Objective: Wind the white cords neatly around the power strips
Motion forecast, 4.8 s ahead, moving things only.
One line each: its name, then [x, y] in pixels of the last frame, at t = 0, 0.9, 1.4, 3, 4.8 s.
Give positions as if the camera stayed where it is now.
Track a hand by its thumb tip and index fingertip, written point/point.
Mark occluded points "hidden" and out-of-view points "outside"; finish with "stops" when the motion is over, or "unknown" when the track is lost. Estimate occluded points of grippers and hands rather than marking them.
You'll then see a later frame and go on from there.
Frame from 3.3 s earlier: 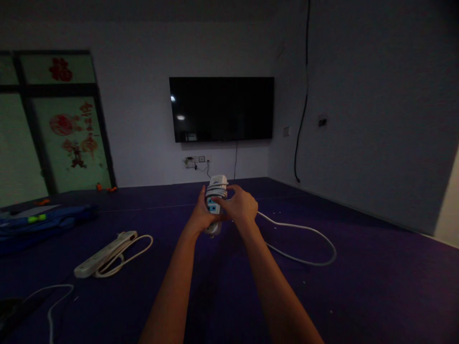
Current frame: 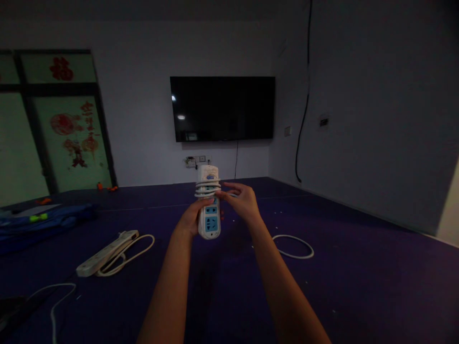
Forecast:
white power strip with blue sockets and cord: [209, 202] [206, 203] [193, 210] [221, 250] [224, 253]
left hand: [214, 201]/[218, 197] [214, 207]/[199, 191] [191, 205]/[202, 199] [235, 287]/[212, 245] [239, 289]/[209, 242]
right hand: [216, 192]/[223, 185] [220, 192]/[221, 193] [233, 205]/[232, 211] [224, 260]/[240, 270] [227, 259]/[241, 256]

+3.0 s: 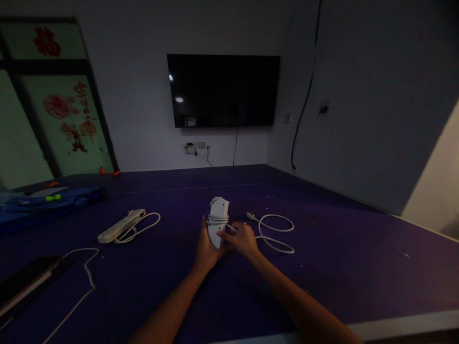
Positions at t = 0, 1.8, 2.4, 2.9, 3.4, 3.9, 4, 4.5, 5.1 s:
white power strip with blue sockets and cord: [217, 224] [220, 226] [214, 231] [219, 234] [221, 226] [213, 227] [215, 228] [219, 232] [218, 227]
left hand: [227, 249]/[210, 220] [230, 250]/[207, 218] [211, 239]/[220, 231] [220, 241]/[224, 232] [229, 251]/[207, 218] [212, 239]/[219, 228] [212, 240]/[220, 229] [221, 239]/[224, 230] [228, 247]/[206, 216]
right hand: [219, 231]/[232, 238] [222, 230]/[233, 229] [245, 222]/[236, 215] [224, 229]/[227, 227] [223, 226]/[233, 226] [248, 213]/[246, 218] [244, 217]/[239, 215] [225, 225]/[226, 225] [222, 228]/[229, 225]

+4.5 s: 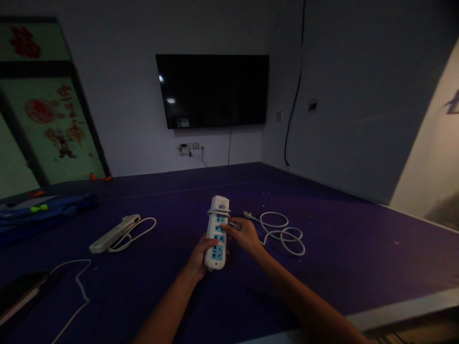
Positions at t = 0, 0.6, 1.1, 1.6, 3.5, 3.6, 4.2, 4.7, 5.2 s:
white power strip with blue sockets and cord: [217, 233] [216, 228] [210, 232] [212, 235] [225, 245] [227, 245] [190, 224] [200, 232] [201, 246]
left hand: [219, 240]/[222, 231] [227, 248]/[203, 218] [209, 241]/[217, 230] [207, 240]/[221, 227] [223, 261]/[234, 249] [226, 263]/[234, 245] [191, 229]/[196, 224] [199, 233]/[206, 225] [198, 243]/[208, 245]
right hand: [223, 226]/[223, 226] [220, 229]/[227, 225] [244, 217]/[237, 212] [225, 226]/[224, 225] unknown

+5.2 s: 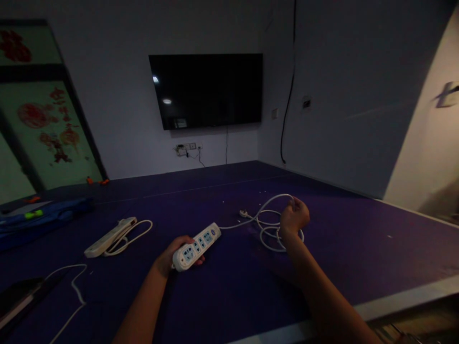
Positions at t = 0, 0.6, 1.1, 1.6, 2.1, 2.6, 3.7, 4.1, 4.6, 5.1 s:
white power strip with blue sockets and cord: [197, 247] [201, 263] [204, 263] [200, 246] [188, 243] stops
left hand: [194, 243]/[205, 245] [189, 249]/[193, 234] [217, 265]/[214, 232] [203, 244]/[205, 233] [188, 236]/[192, 230] [196, 226]/[192, 216] [129, 184]/[138, 189] [167, 172]/[171, 173] [234, 197]/[226, 183] [209, 174]/[206, 183]
right hand: [292, 201]/[292, 199] [292, 201]/[292, 197] [291, 200]/[290, 196] [290, 200]/[289, 197] [280, 199]/[279, 195] [252, 188]/[247, 183] [222, 205]/[226, 212] [241, 162]/[233, 172] [240, 157]/[232, 163] [209, 172]/[204, 166]

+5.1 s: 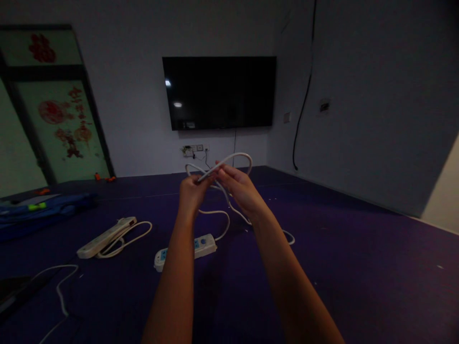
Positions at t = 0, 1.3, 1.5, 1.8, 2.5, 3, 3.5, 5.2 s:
white power strip with blue sockets and cord: [186, 252] [188, 250] [187, 250] [187, 251] [188, 251] [190, 250] [189, 249] [220, 249]
left hand: [215, 175]/[211, 184] [131, 196]/[158, 185] [159, 181]/[183, 177] [225, 183]/[225, 183] [230, 201]/[225, 176] [207, 186]/[208, 165] [173, 164]/[178, 165] [16, 207]/[16, 203]
right hand: [216, 172]/[211, 165] [215, 185]/[214, 188] [219, 175]/[215, 178] [234, 165]/[228, 166] [220, 168]/[212, 164] [190, 233]/[182, 202] [206, 192]/[208, 201] [281, 185]/[272, 195]

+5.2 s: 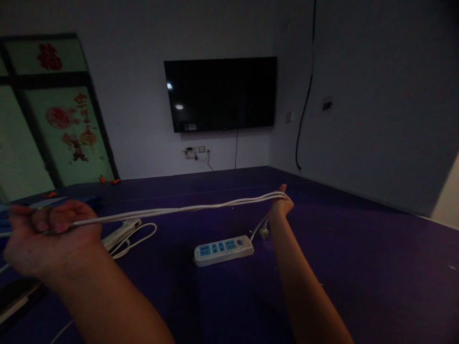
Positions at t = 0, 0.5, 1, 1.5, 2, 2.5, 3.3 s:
white power strip with blue sockets and cord: [224, 250] [223, 251] [231, 249] [250, 244] [240, 245] [233, 254] [215, 255]
right hand: [284, 185]/[276, 195] [284, 188]/[275, 196] [294, 186]/[282, 195] [294, 175]/[282, 188] [235, 179]/[236, 192] [220, 197]/[224, 203] [223, 195]/[220, 180]

